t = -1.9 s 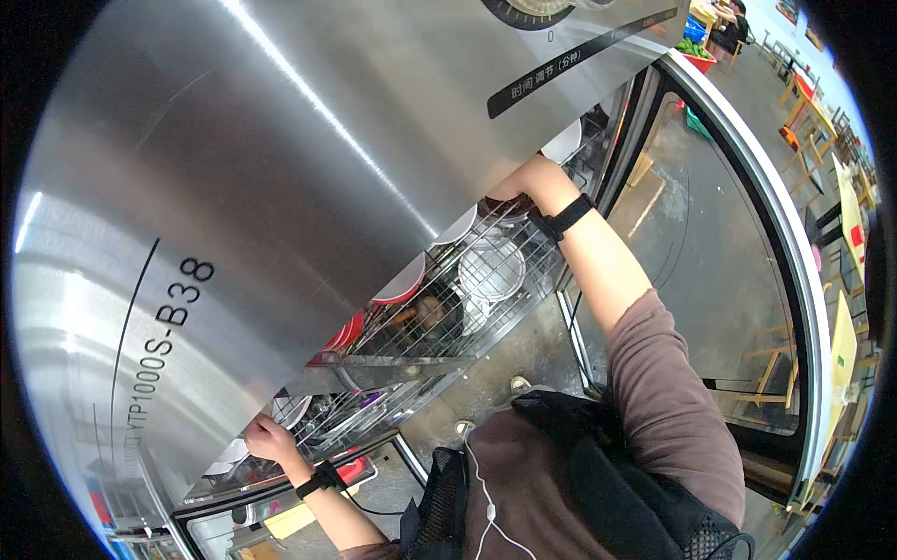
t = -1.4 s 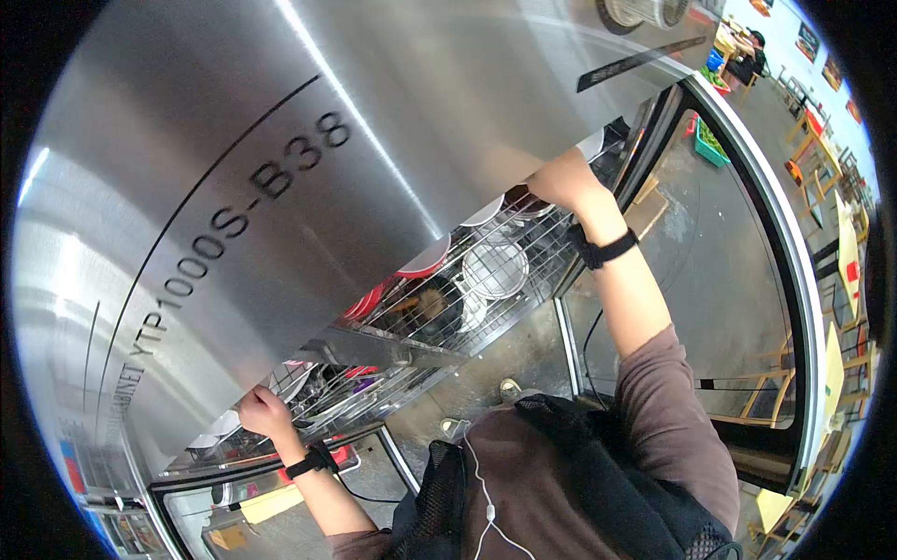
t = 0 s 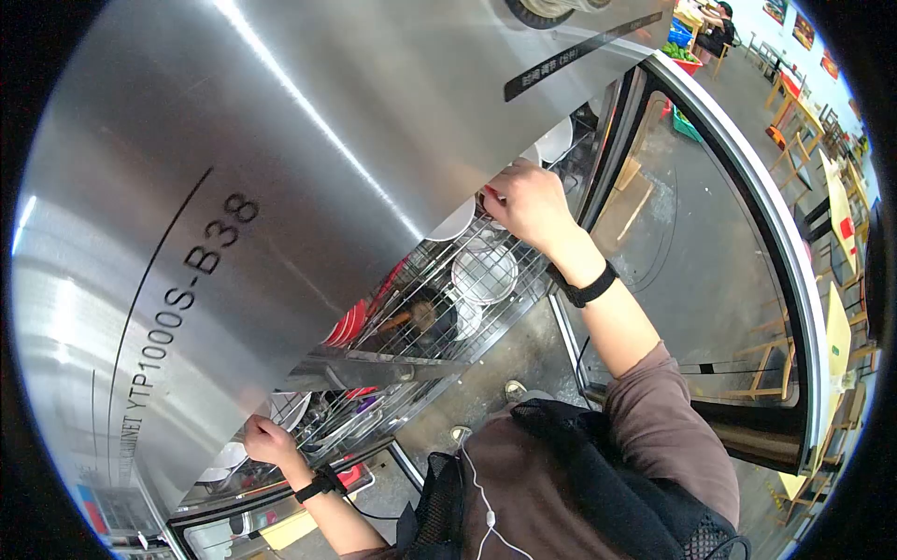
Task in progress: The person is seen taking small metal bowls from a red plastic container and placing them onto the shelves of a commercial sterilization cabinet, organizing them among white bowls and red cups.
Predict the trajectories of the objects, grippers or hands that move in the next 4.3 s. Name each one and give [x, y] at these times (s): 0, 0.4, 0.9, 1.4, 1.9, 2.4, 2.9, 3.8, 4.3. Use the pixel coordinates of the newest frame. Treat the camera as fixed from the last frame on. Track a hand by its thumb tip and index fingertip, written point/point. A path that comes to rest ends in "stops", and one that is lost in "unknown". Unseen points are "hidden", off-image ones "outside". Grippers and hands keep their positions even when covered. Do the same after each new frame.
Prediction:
red bowl with white interior: hidden hidden hidden hidden hidden hidden [517, 184] [558, 139] hidden
right hand: [493, 193]/[487, 185] [491, 190]/[499, 187] [493, 183]/[468, 171] [494, 186]/[475, 175] [363, 321]/[354, 307] [347, 307]/[342, 297] [503, 206]/[500, 199] [546, 160]/[542, 160] [532, 147]/[508, 134]

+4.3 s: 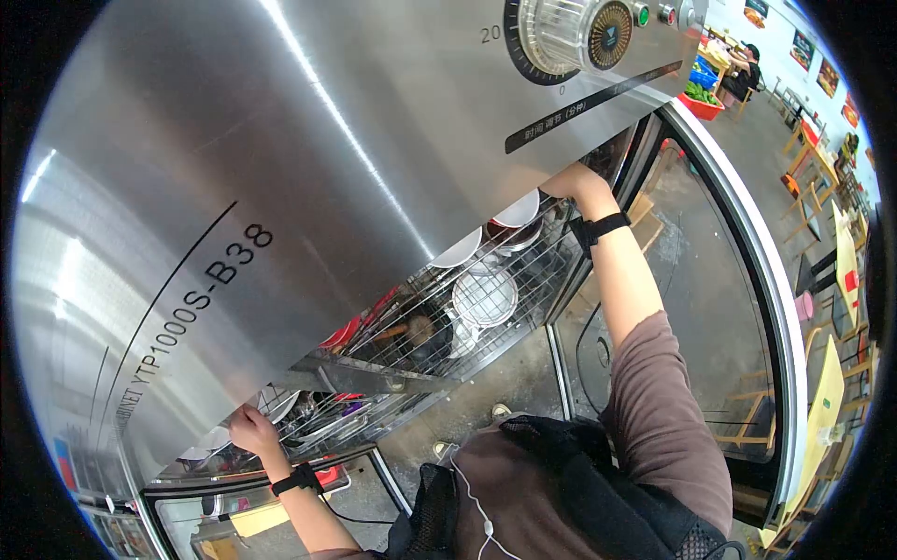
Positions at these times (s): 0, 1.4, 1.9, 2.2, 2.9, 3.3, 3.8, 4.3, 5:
red bowl with white interior: hidden hidden [555, 193] [574, 179] [558, 180] hidden hidden hidden hidden
right hand: [543, 180]/[522, 165] [361, 307]/[353, 296] [546, 210]/[544, 201] [564, 183]/[562, 172] [560, 184]/[559, 183] [538, 161]/[536, 152] [554, 181]/[552, 171] [358, 335]/[353, 330] [406, 317]/[398, 310]

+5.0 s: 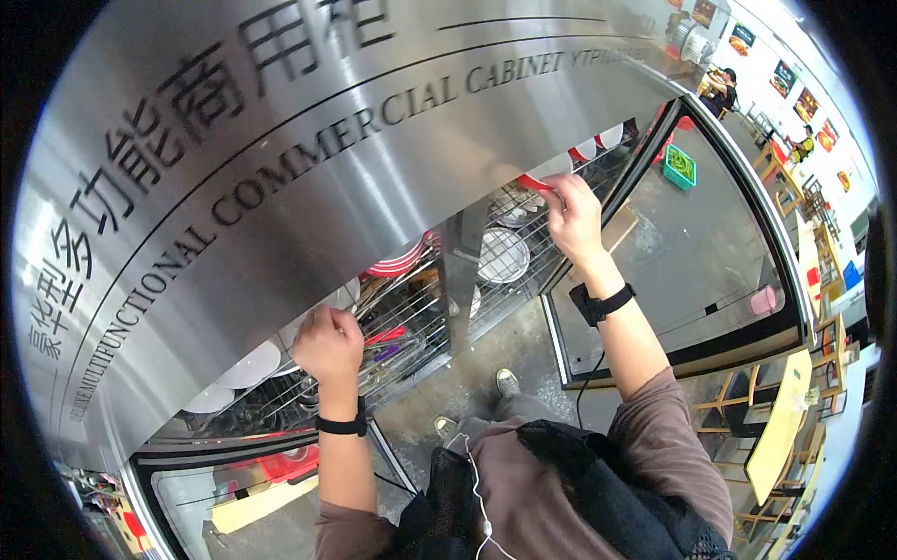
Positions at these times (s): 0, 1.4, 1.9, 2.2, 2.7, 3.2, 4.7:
red bowl with white interior: [394, 256] [394, 256] [394, 256] [394, 256] hidden hidden [564, 161]
left hand: [333, 310]/[332, 323] [314, 318]/[311, 324] [326, 311]/[327, 322] [330, 312]/[329, 325] [384, 284]/[378, 264] [363, 277]/[355, 261] [561, 179]/[559, 174]
right hand: [548, 191]/[546, 182] [532, 163]/[526, 154] [530, 167]/[519, 164] [524, 163]/[518, 156] [513, 175]/[508, 161] [512, 173]/[508, 156] [595, 162]/[590, 150]

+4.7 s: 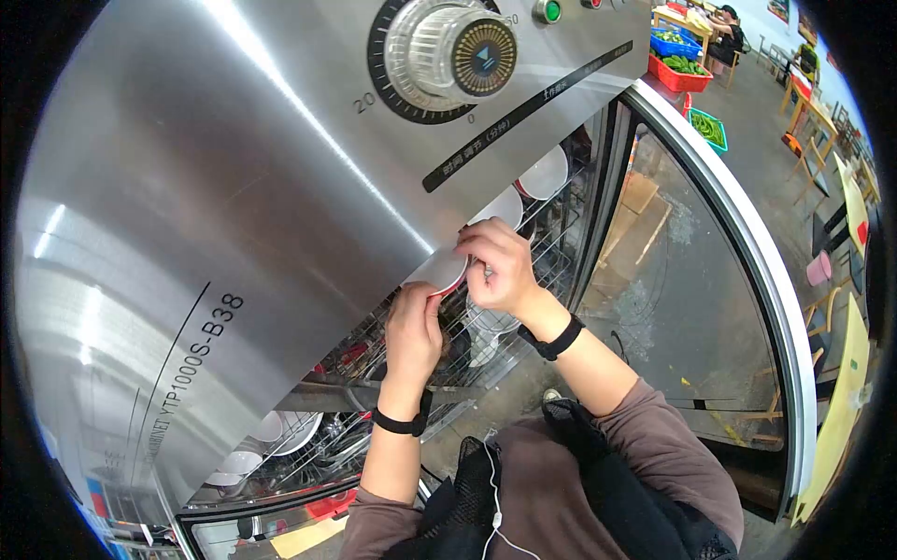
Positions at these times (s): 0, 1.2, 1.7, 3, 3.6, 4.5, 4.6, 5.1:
red bowl with white interior: hidden hidden [308, 400] [431, 305] [446, 269] hidden hidden hidden
left hand: [436, 298]/[433, 293] [347, 433]/[347, 431] [301, 411]/[297, 402] [437, 346]/[422, 339] [447, 288]/[443, 279] [339, 442]/[343, 442] [307, 441]/[310, 439] [301, 413]/[292, 399]
right hand: [482, 260]/[464, 251] [396, 296]/[407, 267] [403, 293]/[409, 260] [476, 227]/[475, 227] [465, 278]/[471, 276] [403, 272]/[399, 253] [398, 270]/[394, 249] [404, 276]/[402, 256]

